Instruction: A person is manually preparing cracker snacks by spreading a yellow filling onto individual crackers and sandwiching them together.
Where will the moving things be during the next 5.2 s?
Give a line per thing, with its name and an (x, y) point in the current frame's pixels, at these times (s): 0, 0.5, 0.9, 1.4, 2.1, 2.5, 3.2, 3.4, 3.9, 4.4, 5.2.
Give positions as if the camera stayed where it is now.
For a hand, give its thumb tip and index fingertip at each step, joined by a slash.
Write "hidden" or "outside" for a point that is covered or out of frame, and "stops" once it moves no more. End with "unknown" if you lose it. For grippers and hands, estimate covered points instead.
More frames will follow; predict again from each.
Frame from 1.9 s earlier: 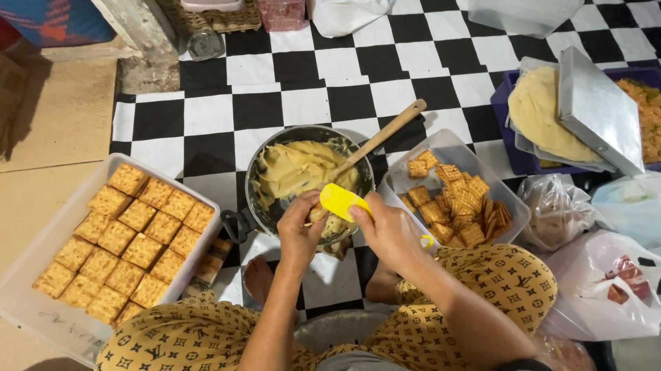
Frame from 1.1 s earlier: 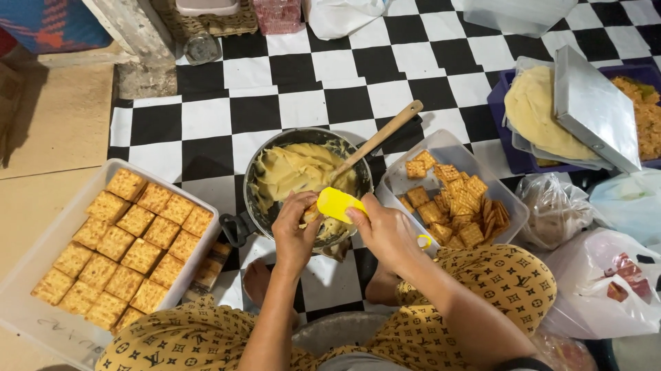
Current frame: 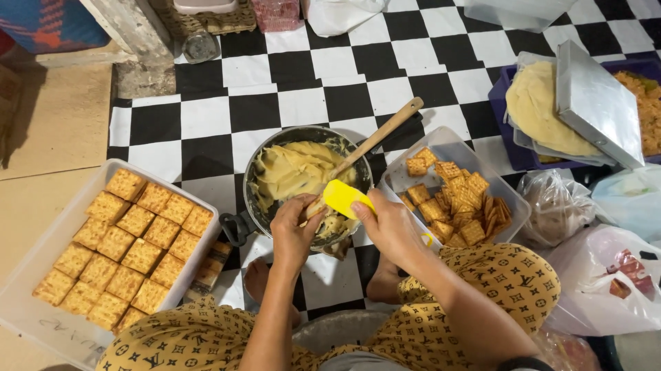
yellow spatula: (364, 208) (361, 210) (365, 206) (375, 215) (350, 213) (373, 199) (370, 199) (355, 207) (371, 198) (381, 206) (362, 206)
left hand: (324, 212)/(313, 197) (326, 213)/(314, 198) (327, 213)/(318, 199) (317, 202)/(301, 188) (321, 209)/(314, 195) (326, 205)/(314, 197) (321, 208)/(310, 195) (323, 210)/(314, 195) (331, 210)/(323, 194) (322, 210)/(299, 187) (327, 211)/(317, 198)
right hand: (353, 204)/(366, 212) (352, 209)/(366, 214) (356, 203)/(370, 209) (375, 212)/(382, 220) (340, 209)/(356, 213) (368, 195)/(379, 202) (360, 195)/(373, 201) (344, 203)/(358, 210) (364, 195)/(375, 203) (382, 202)/(388, 210) (352, 202)/(365, 210)

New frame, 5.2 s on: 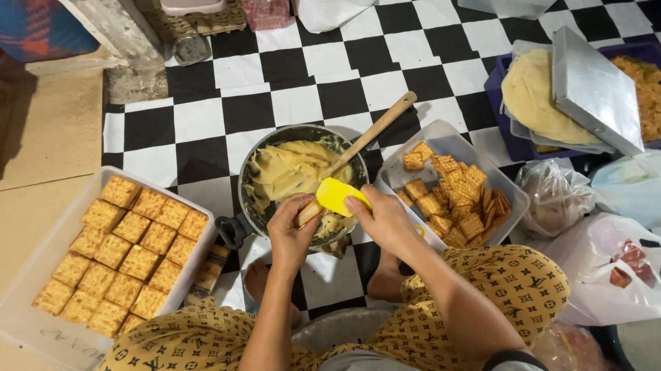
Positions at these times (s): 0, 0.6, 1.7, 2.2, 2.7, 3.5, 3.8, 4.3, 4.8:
yellow spatula: (358, 205) (379, 196) (359, 207) (361, 206) (378, 192) (362, 201) (374, 182) (374, 191) (365, 203)
filled cracker sandwich: (309, 211) (305, 203) (311, 210) (313, 212) (323, 211) (317, 210) (297, 202) (301, 202) (333, 207)
left hand: (323, 211)/(313, 198) (317, 208)/(303, 196) (320, 210)/(312, 195) (325, 211)/(316, 199) (331, 211)/(318, 203) (323, 212)/(317, 201) (299, 201)/(289, 192) (300, 201)/(297, 190) (340, 213)/(327, 199)
right hand: (347, 201)/(362, 208) (378, 193)/(385, 202) (347, 202)/(363, 206) (348, 203)/(365, 211) (371, 189)/(384, 196) (353, 194)/(368, 201) (367, 188)/(378, 190) (355, 194)/(366, 189) (345, 201)/(348, 192)

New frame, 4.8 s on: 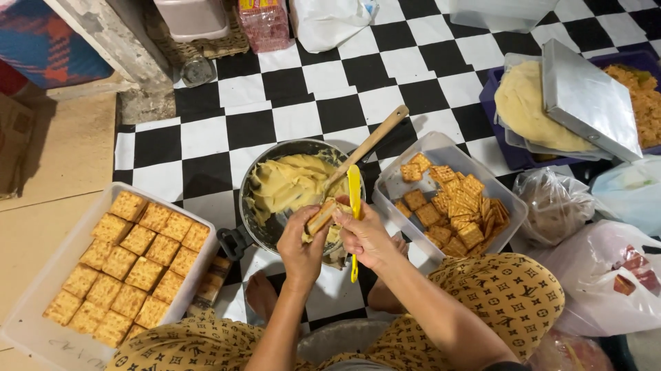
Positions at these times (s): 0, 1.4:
filled cracker sandwich: (323, 215) (252, 223)
left hand: (330, 221)/(317, 208) (236, 224)/(249, 222)

